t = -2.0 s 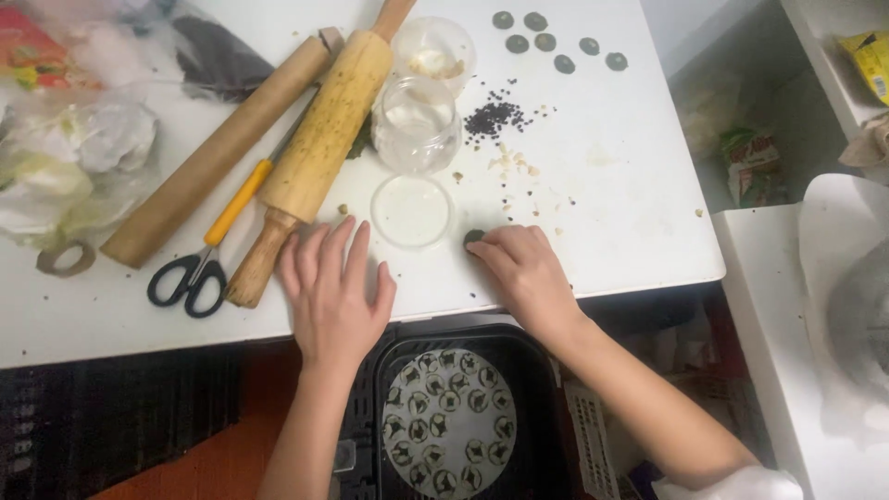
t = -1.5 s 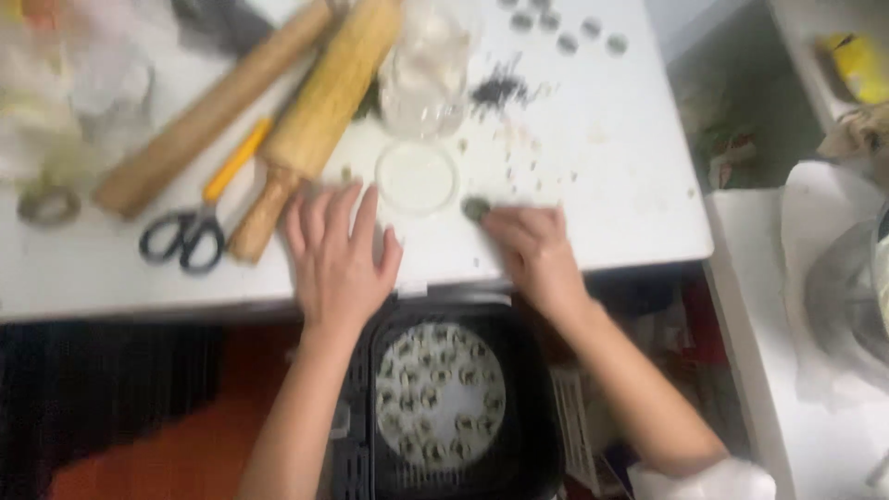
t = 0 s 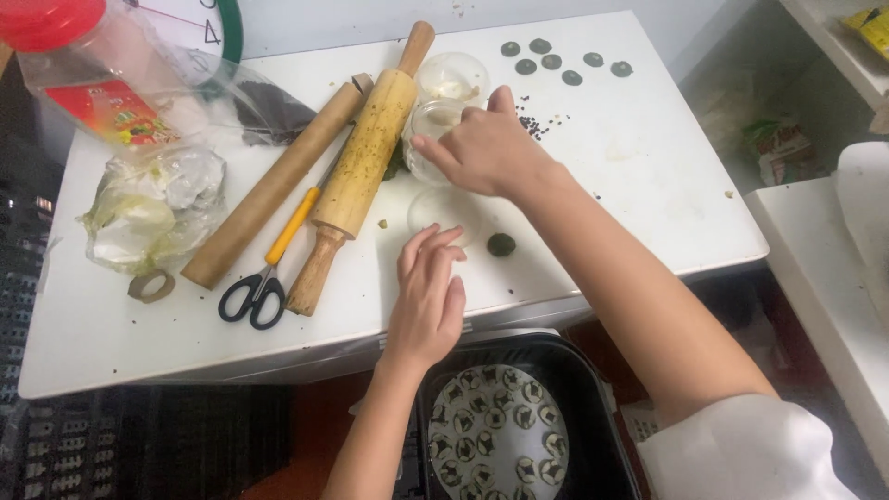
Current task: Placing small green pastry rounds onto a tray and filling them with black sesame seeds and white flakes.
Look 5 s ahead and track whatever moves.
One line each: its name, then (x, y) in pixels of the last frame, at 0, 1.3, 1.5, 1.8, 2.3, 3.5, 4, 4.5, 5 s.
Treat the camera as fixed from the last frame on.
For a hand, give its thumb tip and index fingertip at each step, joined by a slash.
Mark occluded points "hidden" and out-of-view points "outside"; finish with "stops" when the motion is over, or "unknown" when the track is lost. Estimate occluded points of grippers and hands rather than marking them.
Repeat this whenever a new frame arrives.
left hand: (456, 280)/(463, 262) (434, 256)/(452, 239) (437, 257)/(458, 239) (498, 236)/(513, 211) (518, 155)/(520, 148) (484, 246)/(486, 249) (484, 248)/(485, 253) (486, 248)/(488, 250) (471, 245)/(478, 248)
right hand: (422, 137)/(474, 170) (515, 281)/(500, 246) (519, 284)/(504, 250) (598, 232)/(576, 203) (667, 195)/(632, 181) (661, 194)/(626, 186) (664, 191)/(626, 184) stops

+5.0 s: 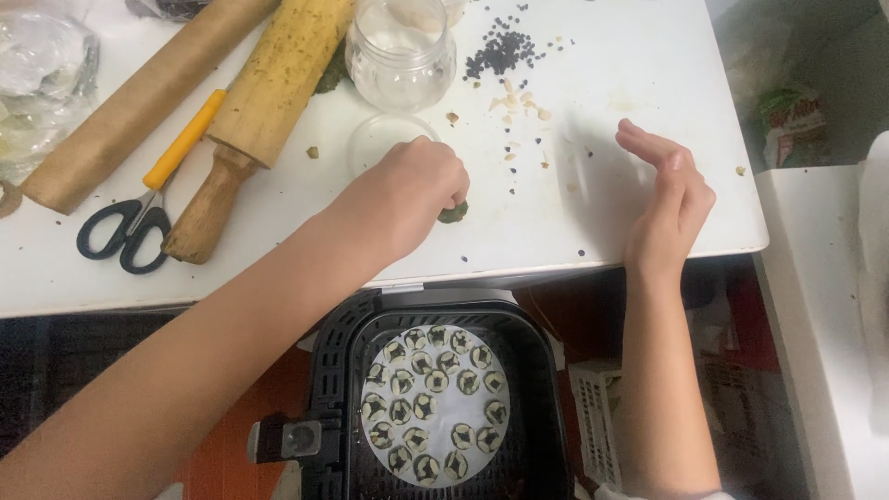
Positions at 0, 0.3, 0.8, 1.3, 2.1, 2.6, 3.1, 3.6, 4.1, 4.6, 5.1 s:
left hand: (422, 195)/(430, 198) (426, 192)/(456, 194) (450, 193)/(450, 194) (424, 266)/(443, 233) (424, 277)/(442, 239) (423, 277)/(439, 239) (428, 283)/(445, 237) (430, 284)/(448, 236) (426, 281)/(442, 239) (422, 273)/(432, 234) (426, 286)/(442, 235)
right hand: (675, 150)/(622, 139) (679, 149)/(621, 138) (676, 149)/(621, 138) (494, 257)/(475, 219) (540, 212)/(519, 191) (561, 129)/(569, 126) (487, 225)/(488, 213) (483, 244)/(472, 220) (582, 126)/(577, 124) (545, 139)/(541, 137) (478, 211)/(482, 206)

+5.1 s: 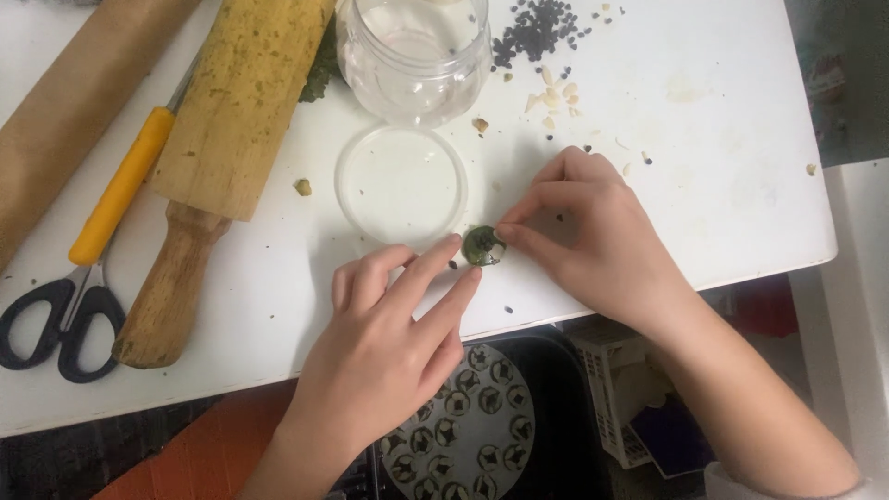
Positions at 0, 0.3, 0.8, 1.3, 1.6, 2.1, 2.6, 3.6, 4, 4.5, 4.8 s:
left hand: (454, 336)/(471, 278) (455, 334)/(472, 278) (456, 337)/(476, 285) (462, 344)/(484, 288) (461, 342)/(482, 281) (443, 316)/(453, 251) (444, 325)/(457, 260) (445, 326)/(464, 268) (444, 321)/(440, 301) (421, 309)/(422, 291) (418, 310)/(420, 295)
right hand: (509, 238)/(512, 232) (506, 239)/(518, 233) (580, 88)/(573, 75) (567, 73)/(564, 71) (548, 153)/(548, 143) (492, 274)/(487, 265) (495, 273)/(496, 264) (597, 162)/(580, 141) (589, 98)/(592, 82) (585, 89)/(591, 93) (575, 87)/(585, 85)

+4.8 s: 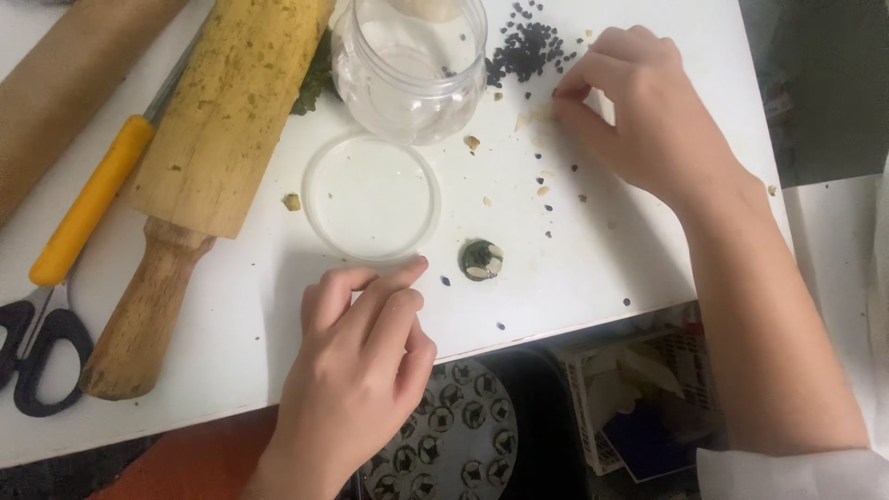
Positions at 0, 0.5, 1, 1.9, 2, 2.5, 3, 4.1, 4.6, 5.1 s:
white flake: hidden (517, 171) (529, 161) (541, 162) (537, 159) (483, 237) hidden hidden hidden hidden
left hand: (410, 323)/(413, 309) (423, 331)/(421, 308) (425, 333)/(420, 309) (422, 334)/(424, 310) (424, 334)/(425, 310) (451, 358)/(456, 308) (454, 365)/(472, 297) (457, 366)/(466, 304) (455, 365)/(465, 304) (456, 366)/(473, 292)
right hand: (561, 107)/(571, 106) (533, 180)/(534, 166) (541, 171)/(547, 162) (558, 172)/(554, 156) (554, 172)/(549, 155) (493, 243)/(492, 229) (488, 250)/(491, 234) (490, 252)/(492, 238) (496, 260)/(486, 249) (489, 258)/(482, 249)

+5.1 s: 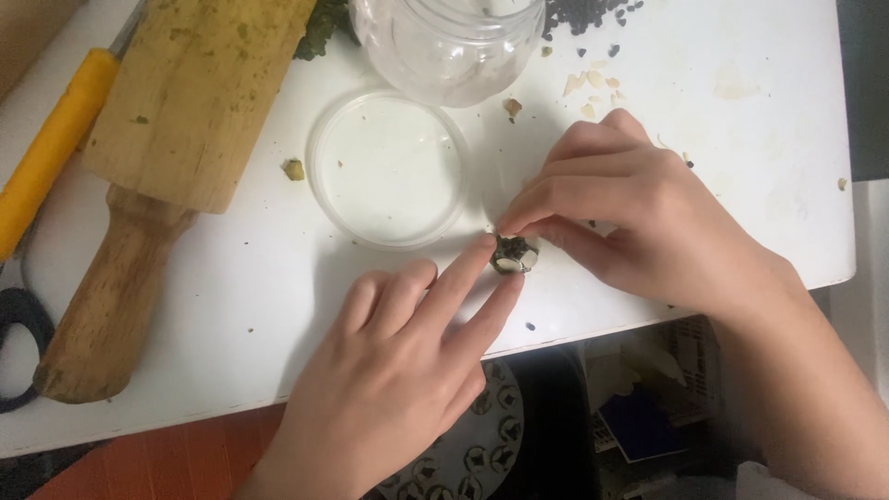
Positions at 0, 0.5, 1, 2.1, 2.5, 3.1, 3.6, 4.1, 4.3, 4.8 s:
left hand: (473, 361)/(500, 282) (470, 356)/(512, 273) (469, 354)/(501, 270) (468, 356)/(497, 267) (468, 358)/(493, 269) (472, 357)/(496, 269) (461, 340)/(473, 266) (455, 340)/(469, 263) (456, 343)/(465, 265) (458, 344)/(474, 270)
right hand: (522, 244)/(515, 234) (610, 146)/(610, 141) (574, 173)/(588, 155) (587, 184)/(600, 157) (573, 191)/(593, 178) (573, 197)/(584, 175) (542, 225)/(552, 203) (515, 260)/(472, 235) (516, 262)/(476, 240) (518, 252)/(493, 246)

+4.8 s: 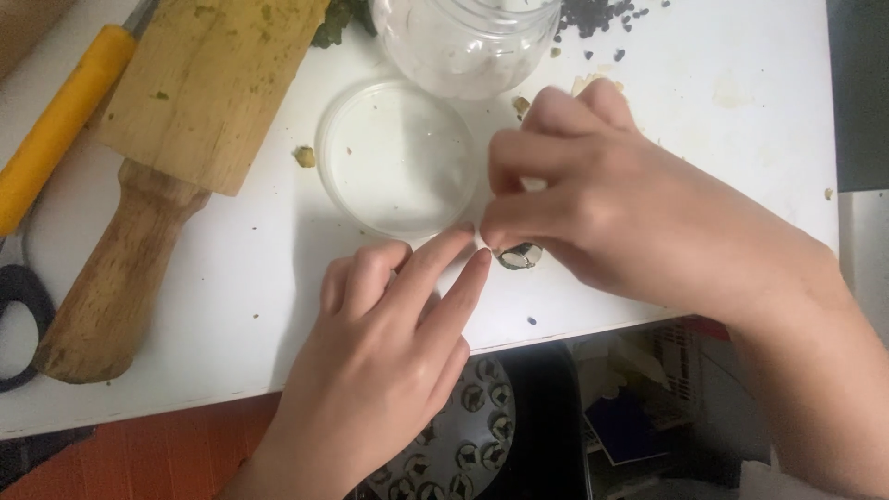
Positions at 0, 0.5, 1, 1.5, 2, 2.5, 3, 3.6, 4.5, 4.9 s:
small green pastry round: (518, 253) (518, 253) (518, 253) (523, 248) (523, 249) (525, 249) (529, 242) (568, 455) (467, 424) (456, 423)
pinch of black sesame seeds: (520, 244) (520, 244) (520, 244) (523, 245) (522, 248) (524, 248) (525, 241) (574, 458) hidden hidden
left hand: (458, 335)/(476, 261) (469, 332)/(485, 253) (470, 335)/(489, 254) (463, 325)/(486, 234) (458, 318)/(483, 237) (450, 311)/(482, 234) (446, 315)/(486, 233) (436, 292)/(487, 226) (433, 299)/(503, 269) (443, 287)/(493, 264)
right hand: (520, 245)/(496, 238) (551, 279)/(550, 233) (542, 292)/(544, 238) (515, 279)/(533, 209) (514, 267)/(532, 220) (507, 270)/(536, 219) (512, 265)/(528, 220) (563, 475)/(566, 438) (457, 450)/(454, 418) (462, 439)/(452, 416)

